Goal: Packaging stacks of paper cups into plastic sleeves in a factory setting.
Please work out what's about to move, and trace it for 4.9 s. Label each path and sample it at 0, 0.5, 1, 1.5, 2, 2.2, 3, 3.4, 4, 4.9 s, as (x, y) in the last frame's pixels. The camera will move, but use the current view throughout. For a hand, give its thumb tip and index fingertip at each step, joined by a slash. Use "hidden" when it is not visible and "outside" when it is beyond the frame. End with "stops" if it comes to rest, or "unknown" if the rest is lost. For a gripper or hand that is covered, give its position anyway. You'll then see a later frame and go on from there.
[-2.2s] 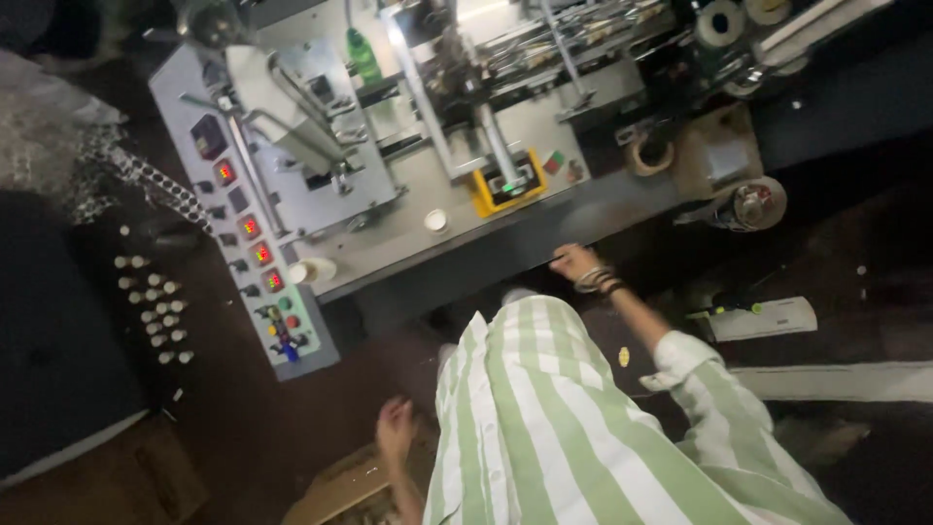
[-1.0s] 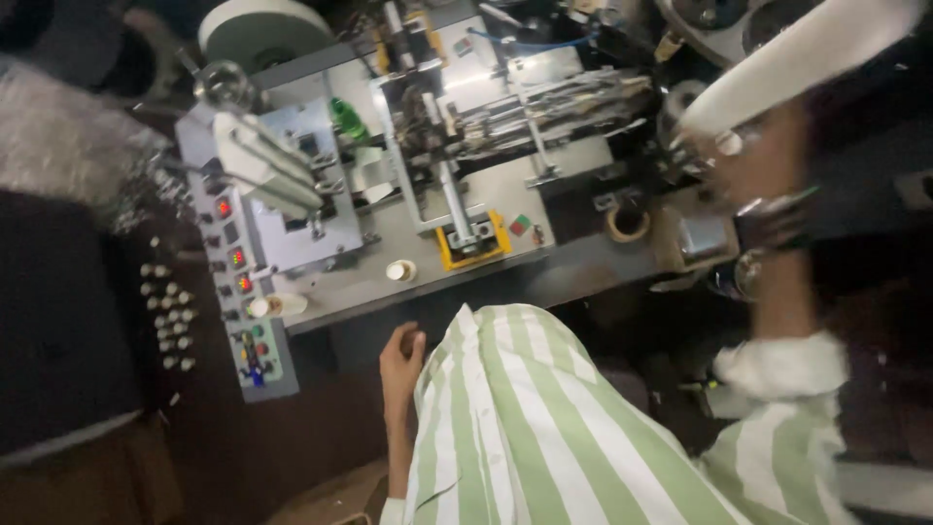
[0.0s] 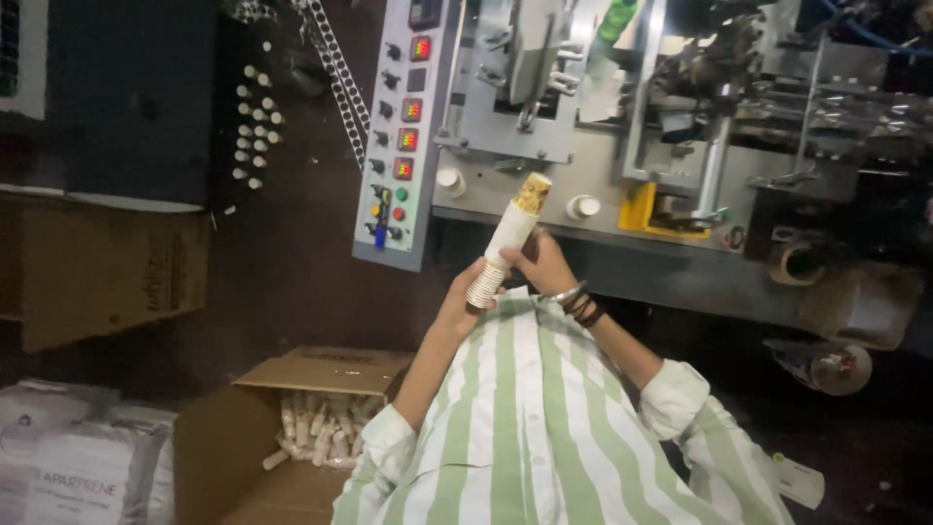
stack of paper cups: (509, 239) (414, 270) (464, 261) (579, 228) (579, 210) (507, 241) (476, 252) (483, 251) (470, 250) (779, 222)
stack of paper cups: (583, 207) (583, 207) (583, 207) (583, 207) (616, 200) (558, 215) (529, 198) (502, 193) stops
left hand: (479, 261)/(497, 261) (411, 264)/(421, 263) (451, 243)/(476, 246) (485, 245)/(516, 252) (474, 244)/(496, 244) (475, 242)/(493, 240) (467, 244)/(486, 247) (473, 249)/(488, 244) (458, 244)/(482, 246) (542, 248)/(554, 242)
right hand: (507, 250)/(514, 233) (482, 206)/(494, 177) (474, 264)/(483, 231) (560, 229)/(585, 213) (563, 216)/(586, 215) (512, 247)/(524, 224) (521, 209)/(539, 185) (518, 233)/(535, 208) (513, 216)/(536, 174) (758, 236)/(757, 216)

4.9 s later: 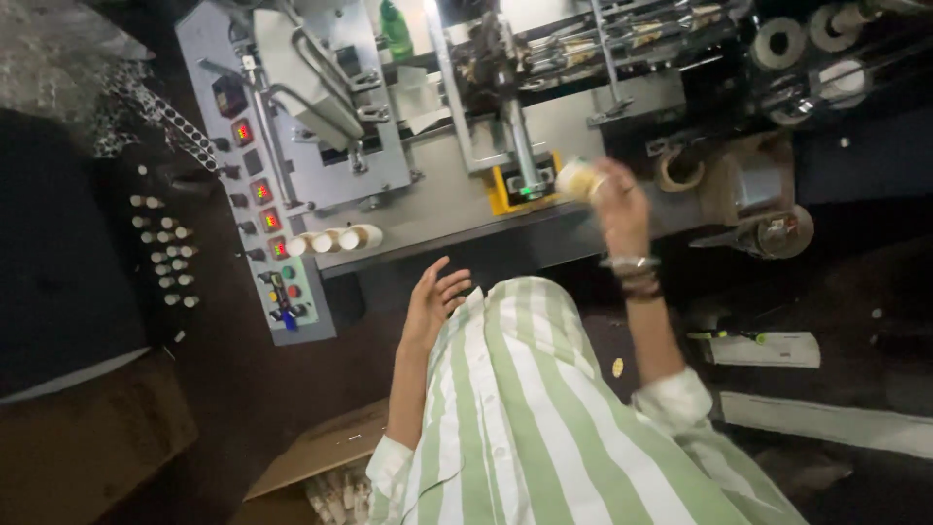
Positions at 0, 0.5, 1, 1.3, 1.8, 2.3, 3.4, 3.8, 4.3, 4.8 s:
stack of paper cups: (582, 181) (620, 102) (624, 115) stops
clear plastic sleeve: hidden hidden hidden hidden (752, 188) (567, 216) (471, 271) (446, 286) (433, 298) (423, 326)
left hand: (431, 272)/(447, 259) (457, 272)/(469, 260) (473, 269)/(482, 265) (479, 265)/(484, 262) (482, 263)/(488, 258) (590, 245)/(567, 203) (465, 303)/(461, 313) (438, 287)/(442, 267) (414, 304)/(420, 305) (422, 325)/(417, 335)
right hand: (601, 185)/(598, 165) (621, 111)/(629, 108) (731, 168)/(744, 178) (738, 193)/(745, 201) (766, 186)/(765, 184) (600, 212)/(588, 214) (487, 235)/(478, 216) (445, 263)/(439, 266) (441, 269)/(442, 279) (425, 333)/(436, 334)

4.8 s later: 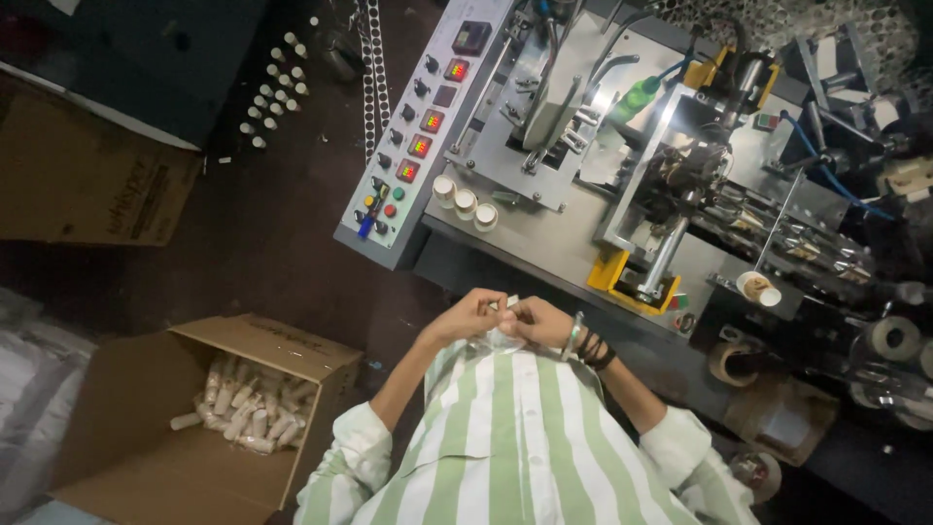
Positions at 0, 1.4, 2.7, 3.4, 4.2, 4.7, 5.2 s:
stack of paper cups: (485, 216) (451, 336) hidden hidden hidden hidden hidden
clear plastic sleeve: (506, 318) (460, 326) hidden hidden hidden hidden hidden
clear plastic sleeve: hidden hidden hidden hidden (763, 361) (681, 315) (635, 310)
left hand: (512, 317)/(496, 321) (495, 271)/(500, 277) (428, 357)/(422, 359) (424, 335)/(424, 333) (547, 314)/(539, 301) (664, 308)/(662, 300) (622, 284)/(635, 288)
right hand: (503, 325)/(506, 331) (483, 284)/(476, 309) (631, 363)/(636, 365) (754, 383)/(771, 392) (773, 367)/(759, 368) (723, 291)/(711, 288) (668, 284)/(654, 281)

